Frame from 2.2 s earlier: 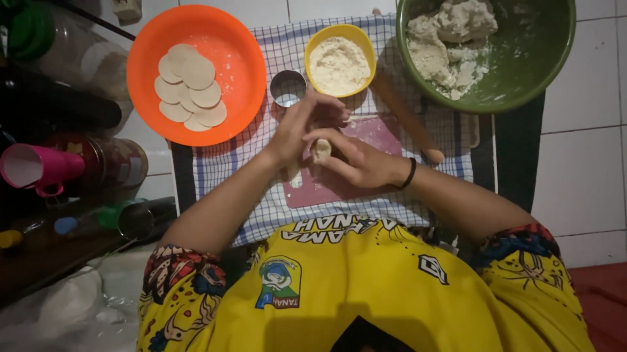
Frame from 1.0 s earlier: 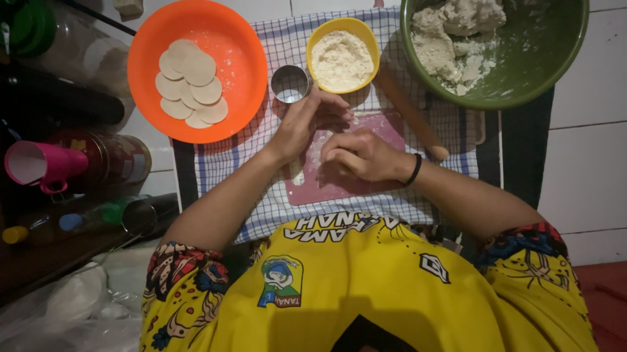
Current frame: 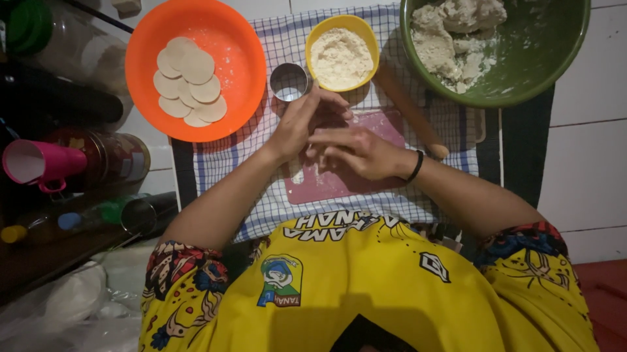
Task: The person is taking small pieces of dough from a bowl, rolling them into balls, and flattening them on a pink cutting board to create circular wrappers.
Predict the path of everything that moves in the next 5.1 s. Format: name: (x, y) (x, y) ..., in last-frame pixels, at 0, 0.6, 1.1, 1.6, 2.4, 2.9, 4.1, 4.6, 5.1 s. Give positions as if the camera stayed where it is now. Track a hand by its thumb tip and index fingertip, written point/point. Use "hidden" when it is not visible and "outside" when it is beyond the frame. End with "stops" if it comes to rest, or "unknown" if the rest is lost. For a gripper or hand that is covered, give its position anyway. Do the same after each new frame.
round metal dough cutter: (289, 82) (289, 82) (289, 82) (289, 82) (289, 82) (289, 82) (287, 75) (280, 57) (278, 56)
left hand: (312, 88)/(344, 102) (312, 87)/(344, 101) (313, 89)/(343, 102) (315, 89)/(347, 105) (350, 130)/(345, 138) (357, 141)/(355, 152) (311, 98)/(304, 84) (291, 76)/(284, 75) (320, 90)/(320, 85)
right hand: (326, 151)/(305, 142) (325, 158)/(350, 176) (320, 152)/(308, 145) (319, 164)/(313, 146) (345, 82)/(338, 58) (344, 86)/(334, 65) (327, 163)/(306, 144) (324, 147)/(317, 162) (323, 159)/(316, 169)

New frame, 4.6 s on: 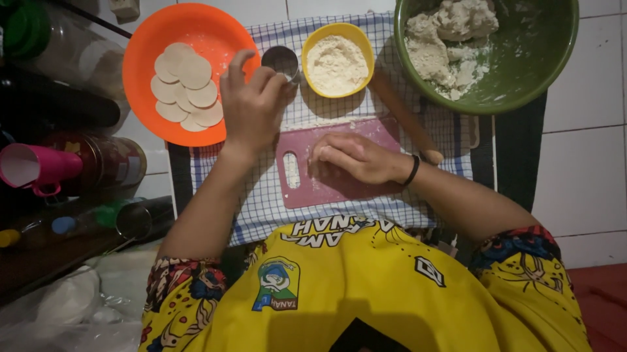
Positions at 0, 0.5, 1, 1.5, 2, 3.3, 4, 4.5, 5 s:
left hand: (290, 82)/(284, 81) (320, 96)/(320, 91) (322, 109)/(320, 102) (323, 111)/(330, 107) (323, 114)/(326, 116) stops
right hand: (323, 152)/(317, 167) (322, 164)/(315, 174) (318, 164)/(303, 168) (326, 157)/(307, 164) (327, 156)/(322, 170) (325, 171)/(351, 190) (318, 166)/(308, 169) (321, 170)/(323, 177) (321, 167)/(341, 184)

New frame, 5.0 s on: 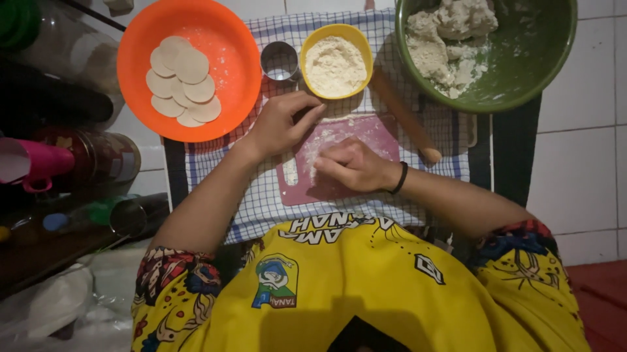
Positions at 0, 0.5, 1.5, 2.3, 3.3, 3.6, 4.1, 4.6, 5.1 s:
right hand: (317, 161)/(337, 179) (309, 174)/(303, 161) (323, 170)/(344, 189) (307, 172)/(300, 163) (315, 161)/(303, 172) (313, 164)/(298, 170) (318, 177)/(336, 188) (311, 164)/(297, 151) (311, 162)/(302, 159)

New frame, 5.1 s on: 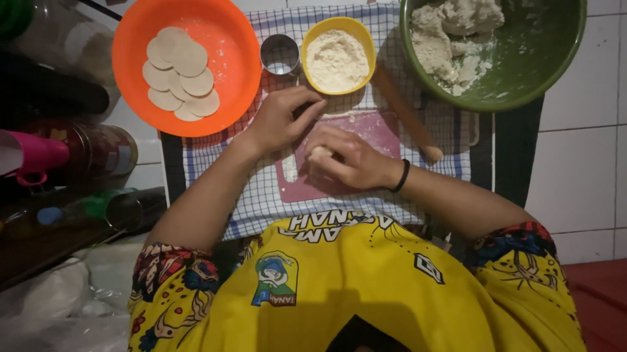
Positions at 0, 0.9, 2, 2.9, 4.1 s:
right hand: (313, 158)/(304, 155) (320, 166)/(353, 180) (314, 160)/(295, 158) (317, 161)/(338, 177) (309, 166)/(298, 154)

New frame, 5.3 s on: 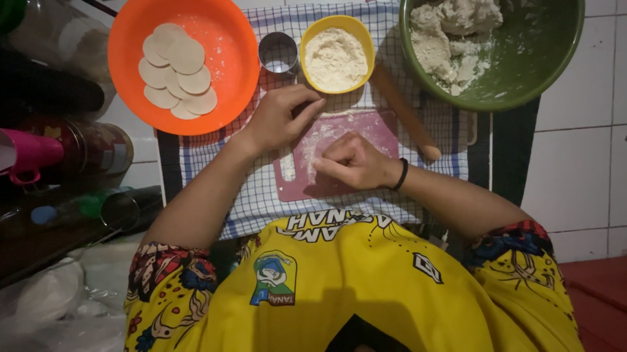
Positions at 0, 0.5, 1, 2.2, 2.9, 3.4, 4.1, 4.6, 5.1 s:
small piece of dough: hidden hidden (319, 151) (328, 154) (327, 162) hidden hidden (329, 165) (315, 156)
right hand: (318, 165)/(343, 180) (310, 157)/(301, 146) (309, 158)/(298, 147) (316, 167)/(313, 160) (312, 174)/(306, 165) (313, 185)/(338, 186) (321, 158)/(297, 139) (313, 178)/(308, 169) (311, 167)/(302, 149)

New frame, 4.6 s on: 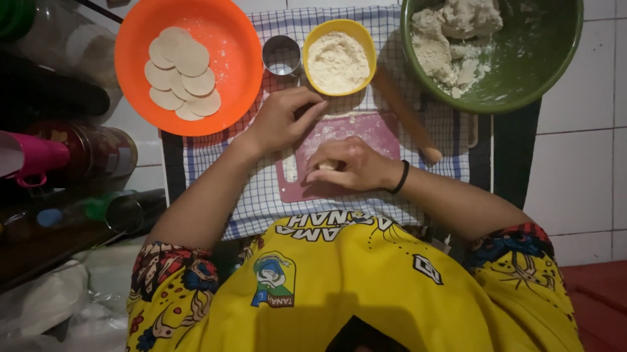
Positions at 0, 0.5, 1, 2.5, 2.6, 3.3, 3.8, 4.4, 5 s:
small piece of dough: (327, 166) (314, 158) (318, 154) hidden hidden (320, 152) (316, 156) (318, 154) (319, 152)
right hand: (312, 179)/(307, 171) (310, 168)/(301, 150) (315, 160)/(299, 156) (316, 168)/(332, 177) (317, 168)/(333, 177) (313, 162)/(301, 137) (317, 156)/(308, 153) (318, 158)/(325, 169) (316, 162)/(309, 147)

